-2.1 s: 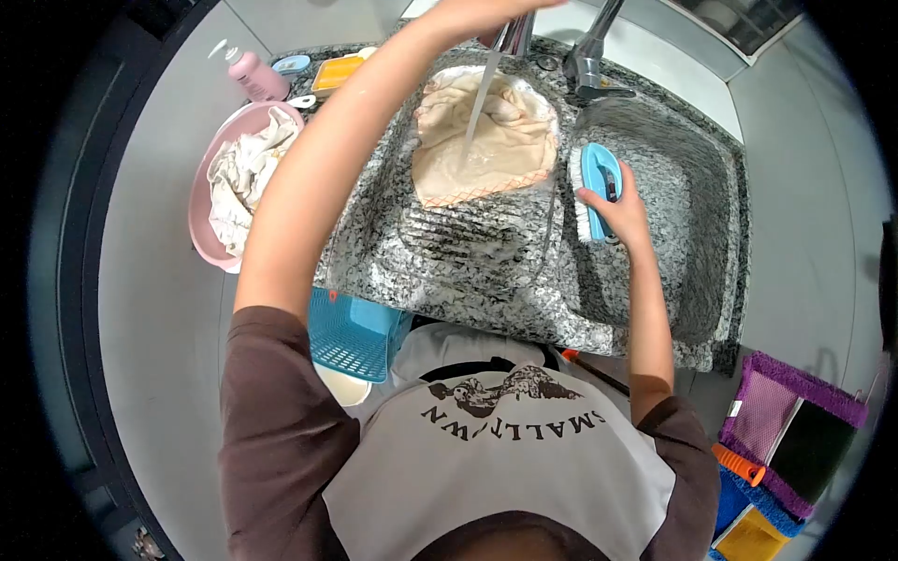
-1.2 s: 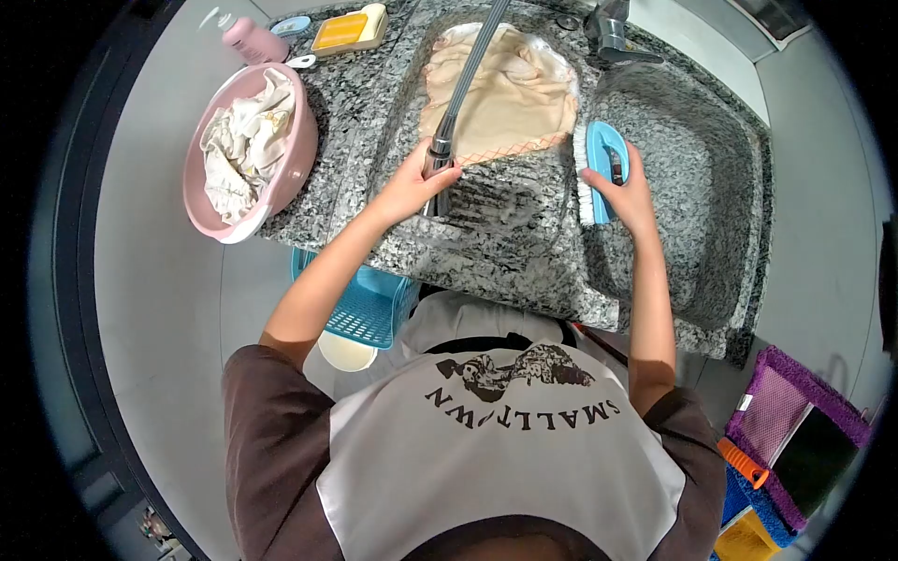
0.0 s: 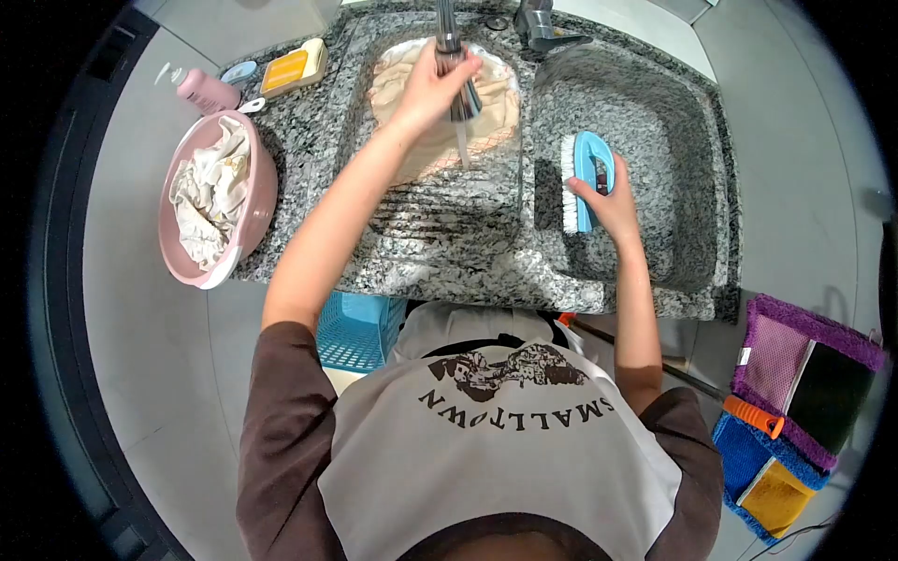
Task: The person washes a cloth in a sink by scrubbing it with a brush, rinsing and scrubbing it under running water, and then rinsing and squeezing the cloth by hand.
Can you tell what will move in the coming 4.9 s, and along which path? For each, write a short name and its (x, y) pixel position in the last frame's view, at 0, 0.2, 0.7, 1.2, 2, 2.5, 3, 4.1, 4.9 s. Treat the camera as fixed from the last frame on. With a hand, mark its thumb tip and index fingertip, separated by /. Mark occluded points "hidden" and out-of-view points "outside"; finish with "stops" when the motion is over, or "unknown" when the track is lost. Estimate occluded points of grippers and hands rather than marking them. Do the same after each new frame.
beige cloth: (452, 123) (452, 123) (444, 102) (432, 119) (423, 120) (419, 124) (419, 123) (416, 123) (405, 136)
blue scrub brush: (585, 181) (588, 181) (587, 175) (507, 152) (396, 158) (463, 134) (560, 167) (406, 152) (421, 134)
chrome pull-out faucet spray head: (457, 86) (456, 27) outside stops
left hand: (481, 59)/(466, 53) outside (442, 155)/(450, 139) (420, 208)/(428, 180) (380, 227)/(390, 221) (440, 174)/(432, 173) (449, 142)/(436, 112) (409, 216)/(423, 196) (408, 218)/(406, 211)
right hand: (570, 180)/(602, 150) (572, 179)/(604, 151) (571, 177)/(604, 148) (490, 162)/(525, 122) (394, 178)/(395, 136) (448, 153)/(473, 107) (539, 167)/(587, 141) (409, 173)/(411, 130) (424, 153)/(429, 112)

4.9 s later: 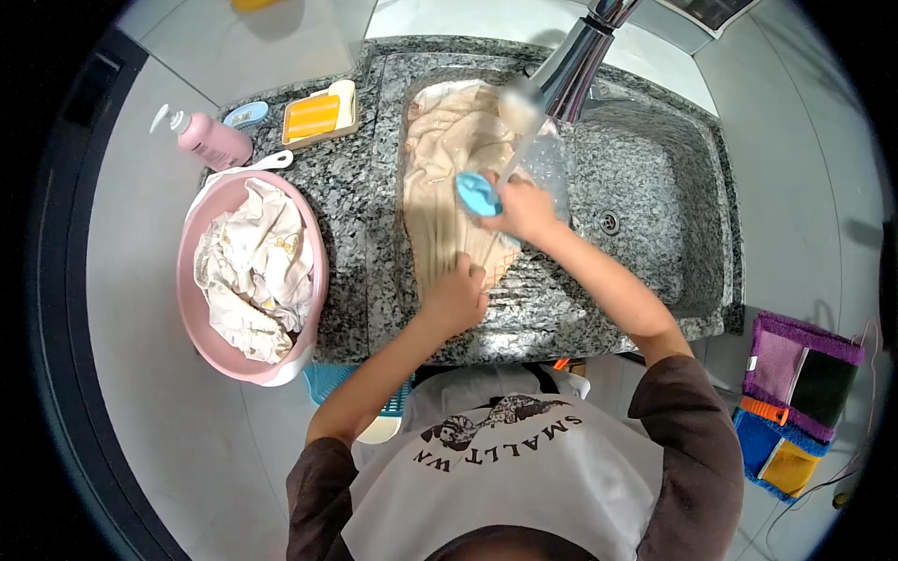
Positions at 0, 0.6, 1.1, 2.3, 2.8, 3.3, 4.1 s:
beige cloth: (452, 194) (449, 195) (458, 191) (467, 215) (467, 214) (468, 201) (482, 201)
blue scrub brush: (481, 199) (482, 198) (471, 244) (475, 185) (471, 174) (588, 194) (569, 201)
left hand: (481, 288)/(475, 279) (469, 301)/(460, 305) (481, 317)/(461, 318) (520, 320)/(510, 317) (539, 321)/(518, 323) (532, 238)/(515, 204) (535, 266)/(515, 227)
right hand: (486, 220)/(487, 176) (486, 219)/(490, 180) (483, 260)/(470, 216) (488, 206)/(473, 166) (486, 200)/(467, 158) (583, 212)/(592, 160) (566, 220)/(570, 167)

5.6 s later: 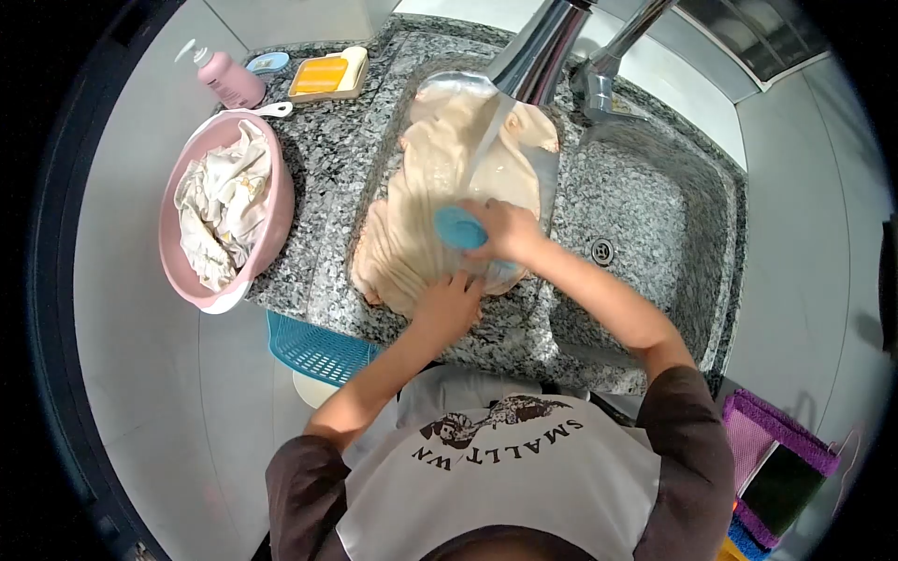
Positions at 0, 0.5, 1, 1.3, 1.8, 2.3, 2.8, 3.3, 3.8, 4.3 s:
beige cloth: (452, 194) (439, 198) (445, 206) (449, 208) (458, 221) (460, 231) (460, 230) (465, 230) (471, 225) (459, 217)
blue scrub brush: (466, 231) (465, 217) (523, 157) (564, 187) (528, 181) (431, 166) (447, 141) (522, 176) (535, 183) (535, 192)
left hand: (474, 307)/(475, 281) (473, 313)/(473, 297) (492, 225)/(494, 199) (492, 199)/(480, 167) (470, 256)/(475, 231) (421, 281)/(424, 269) (421, 284)/(417, 278) (487, 217)/(483, 185) (493, 205)/(485, 177) (447, 276)/(453, 244)
right hand: (475, 259)/(468, 208) (473, 239)/(468, 194) (515, 174)/(522, 124) (551, 205)/(568, 152) (520, 202)/(533, 148) (437, 195)/(430, 148) (450, 169)/(448, 124) (511, 193)/(533, 140) (523, 201)/(546, 149) (524, 209)/(542, 157)

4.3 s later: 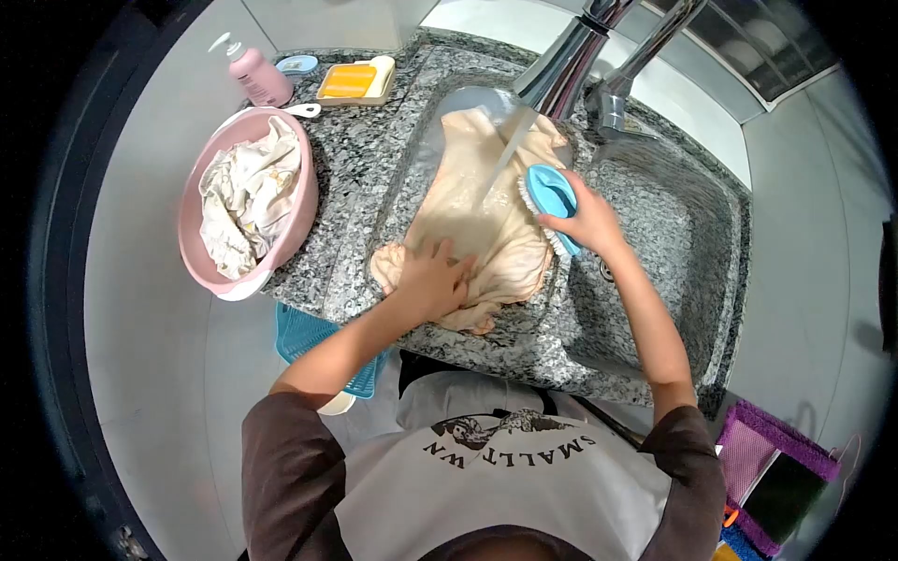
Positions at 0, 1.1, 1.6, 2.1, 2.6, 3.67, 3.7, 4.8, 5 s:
beige cloth: (477, 224) (475, 227) (471, 228) (467, 230) (467, 233) (481, 231) (477, 230) (478, 229) (493, 233)
blue scrub brush: (550, 203) (450, 146) (487, 198) (503, 192) (508, 178) (560, 202) (560, 202) (581, 214) (597, 220)
left hand: (463, 280)/(470, 250) (457, 312)/(455, 295) (485, 308)/(490, 285) (469, 308)/(470, 290) (451, 332)/(459, 318) (490, 277)/(468, 258) (486, 276)/(464, 258) (529, 215)/(524, 183) (522, 212)/(529, 188)
right hand: (539, 219)/(557, 171) (449, 170)/(448, 131) (488, 221)/(491, 179) (502, 221)/(504, 178) (503, 203)/(507, 162) (549, 217)/(569, 172) (549, 217)/(569, 173) (568, 224)/(597, 185) (581, 229)/(609, 189)

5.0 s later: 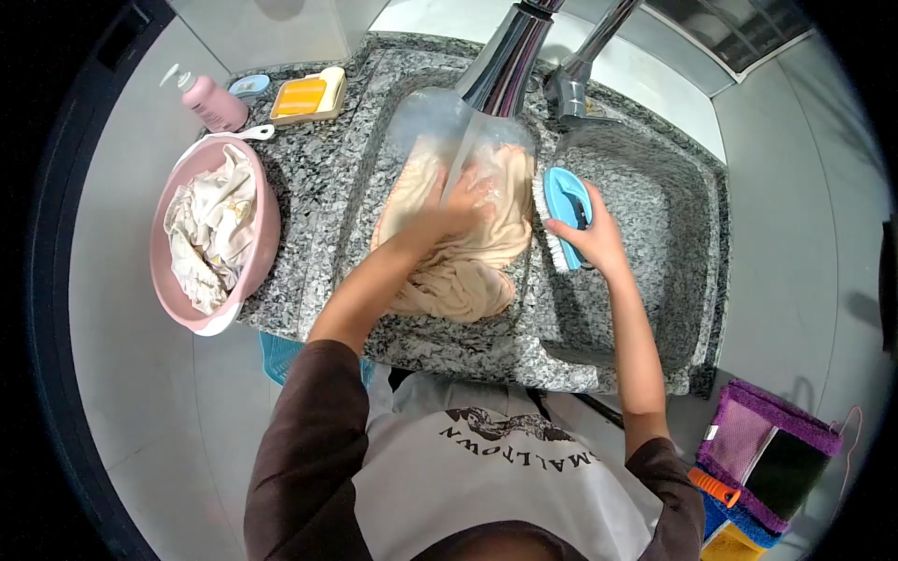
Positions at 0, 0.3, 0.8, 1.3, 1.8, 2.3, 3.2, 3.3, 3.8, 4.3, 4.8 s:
beige cloth: (460, 236) (442, 237) (445, 233) (438, 233) (440, 236) (444, 235) (442, 246) (438, 233) (441, 226) (443, 241) (437, 238)
blue scrub brush: (564, 213) (464, 196) (410, 160) (412, 190) (432, 212) (455, 202) (400, 225) (417, 173) (452, 142) (448, 204) (463, 149)
left hand: (488, 211)/(492, 186) (433, 272)/(424, 258) (432, 274)/(424, 268) (433, 276)/(421, 277) (433, 277)/(422, 275) (431, 277)/(422, 274) (432, 279)/(424, 277) (431, 281)/(423, 280) (432, 282)/(424, 279) (441, 265)/(437, 252) (413, 265)/(401, 263)
right hand: (548, 225)/(574, 180) (457, 222)/(462, 170) (415, 186)/(404, 147) (419, 216)/(404, 171) (444, 224)/(429, 182) (460, 222)/(458, 176) (415, 227)/(392, 187) (420, 198)/(410, 159) (452, 159)/(452, 122) (444, 230)/(449, 182) (457, 187)/(470, 144)

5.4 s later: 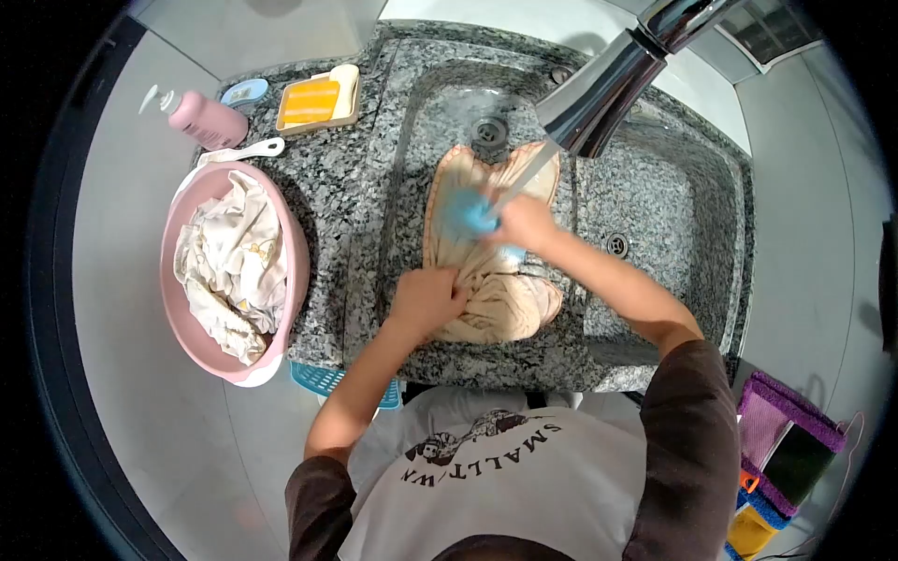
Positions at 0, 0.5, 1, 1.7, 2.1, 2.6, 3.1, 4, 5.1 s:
beige cloth: (487, 255) (484, 250) (487, 251) (487, 265) (490, 260) (486, 251) (487, 246) (480, 203) (476, 227)
blue scrub brush: (473, 216) (505, 159) (511, 134) (458, 235) (460, 231) (439, 189) (604, 199) (619, 287) (629, 329)
left hand: (460, 289)/(448, 287) (460, 289)/(446, 289) (460, 290)/(446, 288) (459, 290)/(446, 287) (460, 290)/(447, 285) (460, 291)/(452, 287) (496, 272)/(493, 248) (528, 260)/(520, 241) (404, 205)/(411, 194)
right hand: (481, 236)/(475, 186) (510, 183)/(519, 145) (510, 150)/(514, 122) (478, 201)/(472, 160) (484, 232)/(462, 189) (448, 211)/(438, 165) (592, 213)/(622, 169) (609, 284)/(624, 262) (520, 230)/(503, 235)

